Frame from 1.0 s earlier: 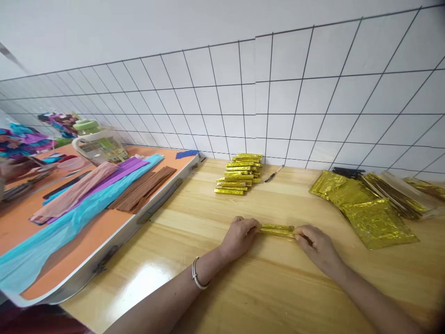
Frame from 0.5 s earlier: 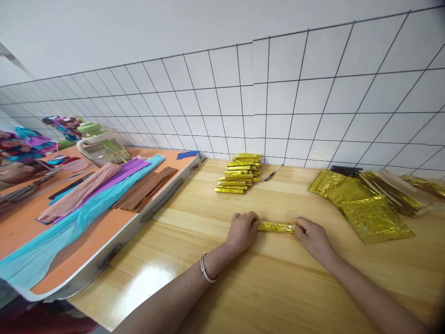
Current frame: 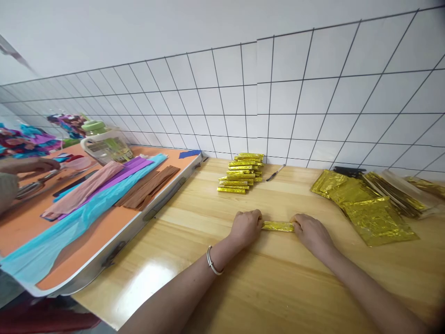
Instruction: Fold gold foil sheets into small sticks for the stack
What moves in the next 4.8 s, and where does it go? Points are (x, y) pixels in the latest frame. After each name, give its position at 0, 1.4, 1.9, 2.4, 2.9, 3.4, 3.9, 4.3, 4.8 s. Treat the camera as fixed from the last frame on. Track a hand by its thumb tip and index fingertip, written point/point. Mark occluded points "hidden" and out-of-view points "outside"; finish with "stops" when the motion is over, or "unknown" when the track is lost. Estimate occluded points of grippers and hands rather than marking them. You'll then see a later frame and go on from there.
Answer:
folded gold foil strip: (278, 226) (282, 225) (282, 227) (287, 225) (285, 222) (284, 234) stops
left hand: (261, 220)/(260, 220) (255, 221)/(258, 223) (257, 221)/(261, 222) (263, 220)/(266, 217) (261, 220)/(268, 222) (267, 237)/(263, 239) (269, 244)/(269, 245) (273, 237)/(273, 238) (274, 242)/(273, 242)
right hand: (297, 223)/(294, 226) (306, 232)/(302, 223) (308, 232)/(308, 235) (312, 234)/(309, 231) (312, 233)/(304, 232) (303, 243)/(305, 249) (309, 244)/(307, 252) (299, 244)/(302, 246) (304, 243)/(300, 245)

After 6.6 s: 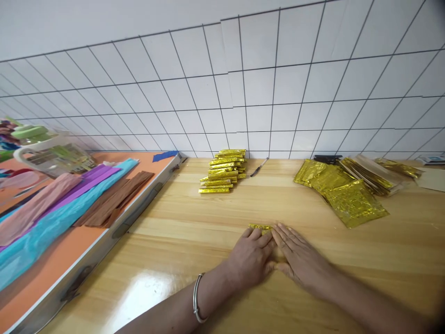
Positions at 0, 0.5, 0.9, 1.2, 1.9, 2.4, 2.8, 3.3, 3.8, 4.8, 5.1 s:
folded gold foil strip: (268, 228) (267, 228) (267, 229) (267, 229) (268, 230) (271, 233) (269, 234) (270, 234) (274, 235) stops
left hand: (278, 267)/(279, 242) (268, 266)/(266, 231) (270, 263)/(267, 230) (257, 260)/(259, 232) (256, 247)/(260, 227) (257, 239)/(264, 229) (257, 236)/(263, 230) (257, 240)/(261, 237) (255, 239)/(259, 239) (252, 239)/(258, 239) (252, 229)/(258, 226)
right hand: (276, 264)/(274, 232) (280, 262)/(273, 233) (264, 255)/(261, 227) (289, 253)/(280, 231) (283, 245)/(277, 226) (284, 243)/(276, 228) (282, 240)/(275, 230) (284, 237)/(281, 238) (296, 244)/(287, 238) (299, 247)/(290, 245) (293, 246)/(287, 238)

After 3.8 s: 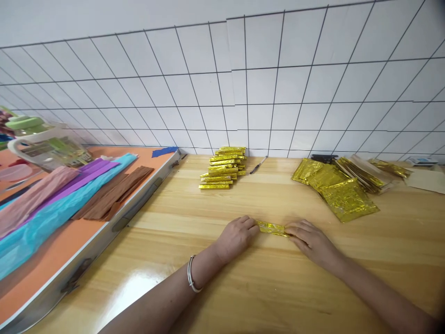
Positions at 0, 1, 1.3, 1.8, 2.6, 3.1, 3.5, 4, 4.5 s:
folded gold foil strip: (273, 229) (271, 227) (272, 226) (271, 221) (277, 212) (274, 214) (272, 215) (268, 212) (276, 214)
left hand: (255, 233)/(259, 233) (252, 232)/(258, 232) (252, 223)/(258, 220) (254, 214)/(256, 215) (281, 243)/(278, 214) (275, 245)/(274, 215) (272, 244)/(272, 215) (260, 241)/(263, 215) (272, 238)/(272, 214)
right hand: (293, 237)/(285, 232) (296, 240)/(287, 238) (290, 239)/(285, 232) (290, 219)/(292, 225) (288, 209)/(288, 212) (283, 234)/(279, 211) (269, 230)/(271, 203) (278, 237)/(276, 213) (279, 232)/(279, 210)

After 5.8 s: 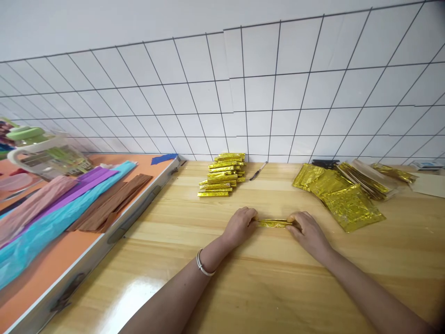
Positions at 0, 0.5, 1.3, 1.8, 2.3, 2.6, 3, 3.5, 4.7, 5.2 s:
left hand: (257, 221)/(256, 222) (259, 222)/(259, 224) (260, 225)/(262, 225) (258, 224)/(260, 224) (255, 224)/(256, 224) (255, 221)/(257, 220) (256, 219)/(255, 222) (255, 220)/(253, 221) (280, 244)/(277, 235) (271, 251)/(270, 228)
right hand: (290, 226)/(290, 223) (289, 227)/(284, 226) (296, 224)/(291, 227) (294, 224)/(290, 222) (294, 226)/(289, 227) (292, 225)/(290, 227) (292, 224)/(292, 229) (290, 221)/(293, 226) (292, 225)/(291, 222) (290, 253)/(283, 229)

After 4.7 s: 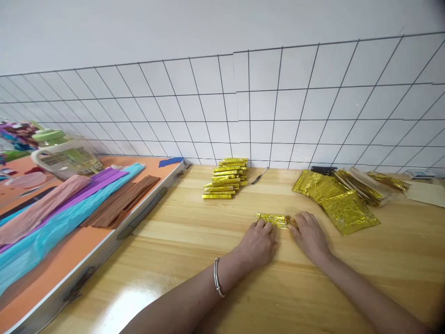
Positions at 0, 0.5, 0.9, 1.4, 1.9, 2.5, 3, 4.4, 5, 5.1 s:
folded gold foil strip: (273, 221) (273, 221) (276, 226) (280, 229) (279, 232) (275, 231) (275, 229) stops
left hand: (280, 244)/(277, 236) (271, 250)/(270, 228) (266, 231)/(266, 227) (277, 230)/(276, 222) (278, 228)/(282, 229) (253, 238)/(263, 229) (259, 238)/(263, 230) (260, 240)/(265, 236) (263, 236)/(262, 237) (263, 234)/(261, 236)
right hand: (291, 226)/(290, 224) (288, 253)/(282, 231) (273, 267)/(272, 248) (287, 217)/(276, 209) (297, 231)/(289, 220) (291, 241)/(284, 223) (293, 240)/(284, 224) (298, 231)/(290, 223) (296, 230)/(291, 230) (295, 227)/(292, 230)

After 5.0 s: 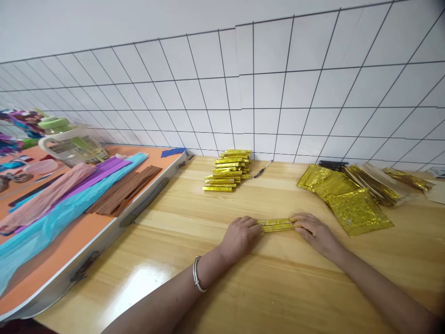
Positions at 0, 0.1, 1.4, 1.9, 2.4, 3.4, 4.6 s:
left hand: (262, 233)/(262, 233) (263, 231)/(261, 233) (262, 231)/(262, 232) (264, 229)/(263, 231) (259, 222)/(260, 223) (260, 225)/(259, 226) (270, 231)/(268, 236)
right hand: (299, 228)/(293, 228) (298, 225)/(294, 228) (297, 223)/(293, 223) (299, 228)/(293, 228) (295, 219)/(296, 222) (292, 223)/(287, 220) (286, 231)/(283, 236)

